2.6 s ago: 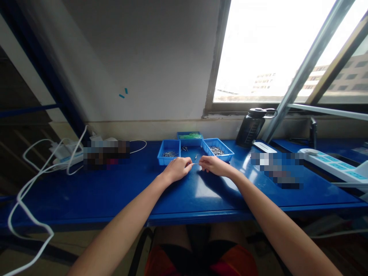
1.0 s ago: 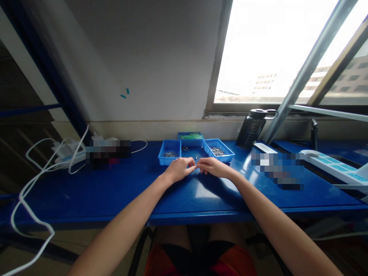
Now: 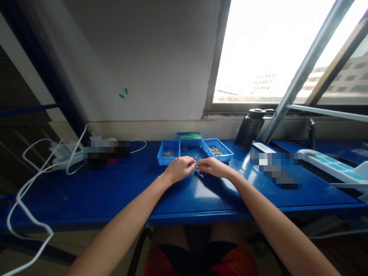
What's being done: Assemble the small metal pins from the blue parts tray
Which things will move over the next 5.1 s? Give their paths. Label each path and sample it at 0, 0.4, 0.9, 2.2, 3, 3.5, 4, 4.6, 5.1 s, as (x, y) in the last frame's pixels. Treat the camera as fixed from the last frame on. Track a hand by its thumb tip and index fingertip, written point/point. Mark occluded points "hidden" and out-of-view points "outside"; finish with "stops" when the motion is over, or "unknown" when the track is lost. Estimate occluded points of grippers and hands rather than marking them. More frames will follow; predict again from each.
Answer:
right hand: (198, 169)/(198, 172) (199, 163)/(197, 164) (198, 162)/(196, 163) (197, 164)/(196, 164) (199, 169)/(198, 169) (196, 164)/(196, 165) (200, 163)/(199, 164) (196, 164)/(196, 164) (198, 163)/(198, 168)

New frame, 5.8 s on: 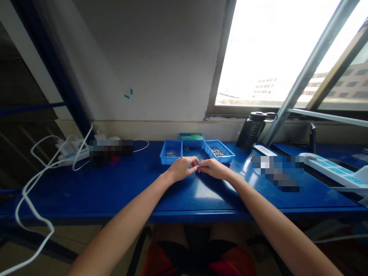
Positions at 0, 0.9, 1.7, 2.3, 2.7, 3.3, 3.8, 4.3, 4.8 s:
small metal pin: (198, 157) (198, 157) (198, 157) (198, 157) (198, 157) (197, 157) (196, 165) stops
left hand: (198, 167)/(199, 166) (197, 166)/(195, 166) (195, 162)/(193, 166) (193, 163)/(190, 163) stops
right hand: (199, 169)/(198, 173) (202, 160)/(204, 166) (201, 162)/(198, 162) (201, 159)/(199, 161) (207, 153)/(205, 145) (199, 163)/(197, 162) (199, 167)/(195, 169) (199, 166)/(196, 164) (198, 167)/(198, 168)

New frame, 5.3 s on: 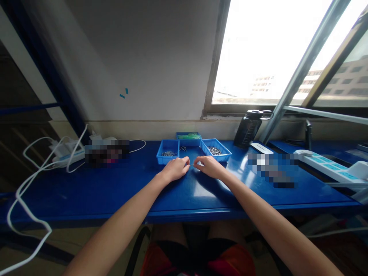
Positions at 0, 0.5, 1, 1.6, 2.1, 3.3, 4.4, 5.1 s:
right hand: (195, 166)/(194, 166) (196, 165)/(195, 165) (194, 164)/(193, 167) (194, 164)/(194, 166) (198, 163)/(206, 164) (196, 163)/(196, 165) (195, 166)/(194, 166) (197, 163)/(197, 168)

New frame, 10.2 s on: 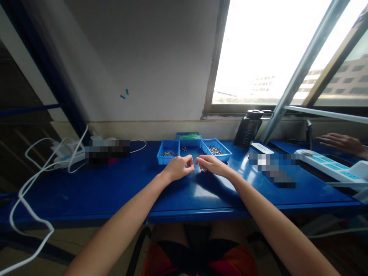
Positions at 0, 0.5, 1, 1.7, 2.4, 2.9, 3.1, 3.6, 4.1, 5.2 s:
right hand: (197, 159)/(198, 167) (198, 162)/(199, 166) (197, 164)/(198, 164) (198, 159)/(198, 166) (198, 162)/(199, 162) (199, 159)/(200, 166) (198, 161)/(199, 165) (198, 160)/(198, 163) (197, 166)/(196, 168) (197, 157)/(198, 154)

